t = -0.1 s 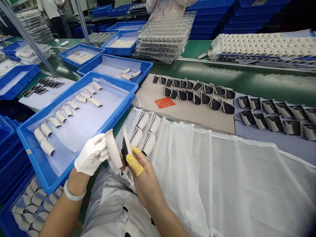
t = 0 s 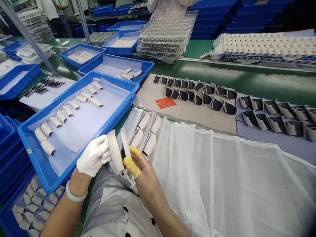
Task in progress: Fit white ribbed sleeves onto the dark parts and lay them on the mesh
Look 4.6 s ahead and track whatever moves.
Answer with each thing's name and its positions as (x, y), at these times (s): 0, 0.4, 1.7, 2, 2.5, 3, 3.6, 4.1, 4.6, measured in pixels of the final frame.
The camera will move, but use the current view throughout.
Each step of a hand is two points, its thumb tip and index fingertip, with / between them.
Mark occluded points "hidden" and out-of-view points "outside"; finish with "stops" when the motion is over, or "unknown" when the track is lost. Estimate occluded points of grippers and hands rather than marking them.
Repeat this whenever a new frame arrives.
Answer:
white ribbed shell half: (115, 151) (117, 152) (143, 154) (170, 159) (177, 147) (171, 132) (168, 130) stops
white ribbed shell half: (125, 147) (123, 150) (147, 152) (174, 158) (180, 148) (174, 133) (171, 132) (175, 130) (175, 130)
white mesh sheet: (217, 179) (217, 179) (217, 179) (217, 179) (217, 179) (217, 179) (222, 188) (221, 192) (218, 192)
left hand: (111, 140)/(109, 148) (117, 141)/(116, 138) (136, 130)/(131, 134) (161, 138)/(161, 140) (174, 130)/(170, 130) (174, 120)/(172, 118) (172, 119)/(171, 118) (188, 170)/(178, 160) (185, 177)/(177, 164)
right hand: (123, 155)/(121, 148) (119, 159)/(118, 153) (156, 162)/(158, 164) (169, 174)/(180, 176) (175, 159)/(184, 162) (178, 142)/(170, 140) (181, 138)/(174, 135) (201, 133)/(205, 132) (192, 130)/(195, 126)

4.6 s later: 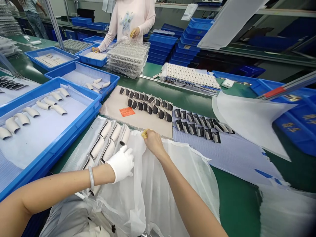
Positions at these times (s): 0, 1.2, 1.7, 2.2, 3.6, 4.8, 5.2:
white ribbed shell half: (59, 109) (59, 109) (59, 109) (59, 109) (59, 109) (57, 109) (52, 123)
white ribbed shell half: outside outside outside hidden outside (10, 148) (10, 148)
white mesh sheet: (151, 183) (98, 138) stops

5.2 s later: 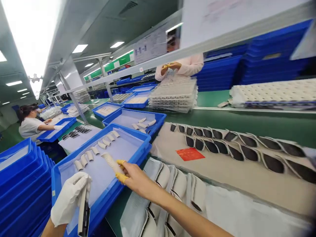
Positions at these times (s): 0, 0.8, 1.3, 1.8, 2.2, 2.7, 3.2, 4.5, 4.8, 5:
white ribbed shell half: (83, 211) (161, 197) (174, 200) (178, 213) (148, 213) (140, 217) (126, 205) (121, 205) (124, 207) (124, 202)
white ribbed shell half: (114, 165) (162, 189) (175, 198) (183, 213) (156, 215) (148, 220) (134, 209) (129, 200) (133, 206) (133, 204)
left hand: (90, 174)/(90, 184) (162, 171)/(152, 171) (172, 173)/(161, 166) (167, 186)/(164, 178) (143, 178)/(147, 186) (142, 188)/(140, 182) (132, 178)/(131, 181) unknown
right hand: (118, 175)/(114, 168) (173, 206)/(159, 189) (178, 201)/(166, 192) (184, 221)/(177, 217) (151, 221)/(151, 221) (138, 218)/(143, 223) (121, 223)/(127, 202) (121, 211)/(126, 225) (127, 201)/(136, 227) (118, 215)/(130, 218)

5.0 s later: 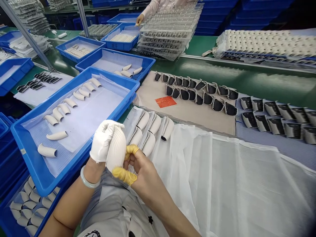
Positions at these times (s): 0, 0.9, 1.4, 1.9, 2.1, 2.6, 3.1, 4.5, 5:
white ribbed shell half: (115, 150) (112, 153) (119, 159) (120, 160) (125, 156) (131, 158) (130, 149) (131, 161) (131, 160)
white ribbed shell half: (123, 149) (120, 146) (129, 159) (126, 156) (131, 151) (138, 151) (138, 144) (137, 160) (137, 158)
left hand: (113, 123)/(117, 127) (121, 127)/(121, 134) (124, 128)/(124, 131) (132, 132)/(132, 134) (125, 127)/(130, 129) (125, 131)/(125, 134) (140, 167)/(131, 124) (133, 131)/(124, 136) (132, 130)/(125, 134)
right hand: (111, 164)/(122, 162) (113, 161)/(115, 162) (137, 149)/(137, 173) (121, 160)/(119, 147) (128, 161)/(121, 153) (139, 156)/(126, 162) (140, 154)/(128, 158) (133, 164)/(125, 158) (134, 160)/(126, 157)

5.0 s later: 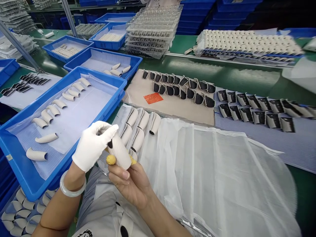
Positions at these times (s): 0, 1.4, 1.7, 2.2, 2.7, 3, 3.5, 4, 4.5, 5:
white ribbed shell half: (118, 153) (117, 153) (123, 149) (132, 147) (149, 146) (150, 145) (151, 143) hidden hidden hidden
white ribbed shell half: (122, 151) (122, 150) (128, 147) (136, 144) (153, 147) (152, 146) (154, 143) hidden hidden hidden
white ribbed shell half: (37, 155) (37, 155) (37, 155) (37, 155) (37, 155) (37, 155) (37, 155) (37, 155) (37, 152) (13, 159)
left hand: (117, 125)/(113, 131) (117, 126)/(114, 128) (124, 125)/(117, 132) (130, 124)/(125, 130) (154, 132)/(153, 133) (153, 134)/(152, 134) (136, 136)/(134, 137) (39, 146)/(37, 145) (33, 143)/(36, 140) (11, 142)/(19, 141)
right hand: (120, 153)/(113, 151) (126, 154)/(121, 147) (147, 152)/(136, 152) (146, 151)/(152, 159) (158, 160)/(157, 158) (155, 158)/(148, 151) (152, 157)/(148, 152) (120, 143)/(116, 140) (46, 128)/(47, 125) (42, 127)/(44, 121)

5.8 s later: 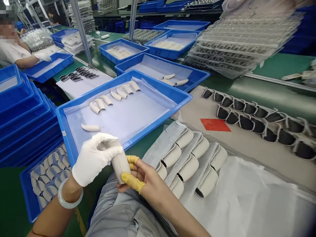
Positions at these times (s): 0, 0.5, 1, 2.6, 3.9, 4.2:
white ribbed shell half: (118, 163) (134, 179) (147, 184) (164, 186) (180, 179) (181, 183)
white ribbed shell half: (123, 162) (141, 176) (158, 185) (179, 181) (190, 174) (190, 175)
left hand: (118, 146)/(115, 141) (135, 149)/(134, 150) (154, 149)/(157, 151) unknown
right hand: (118, 173)/(118, 164) (137, 189)/(132, 177) (148, 223)/(141, 172) (180, 183)/(181, 208) (203, 197)/(168, 177) (203, 197)/(171, 190)

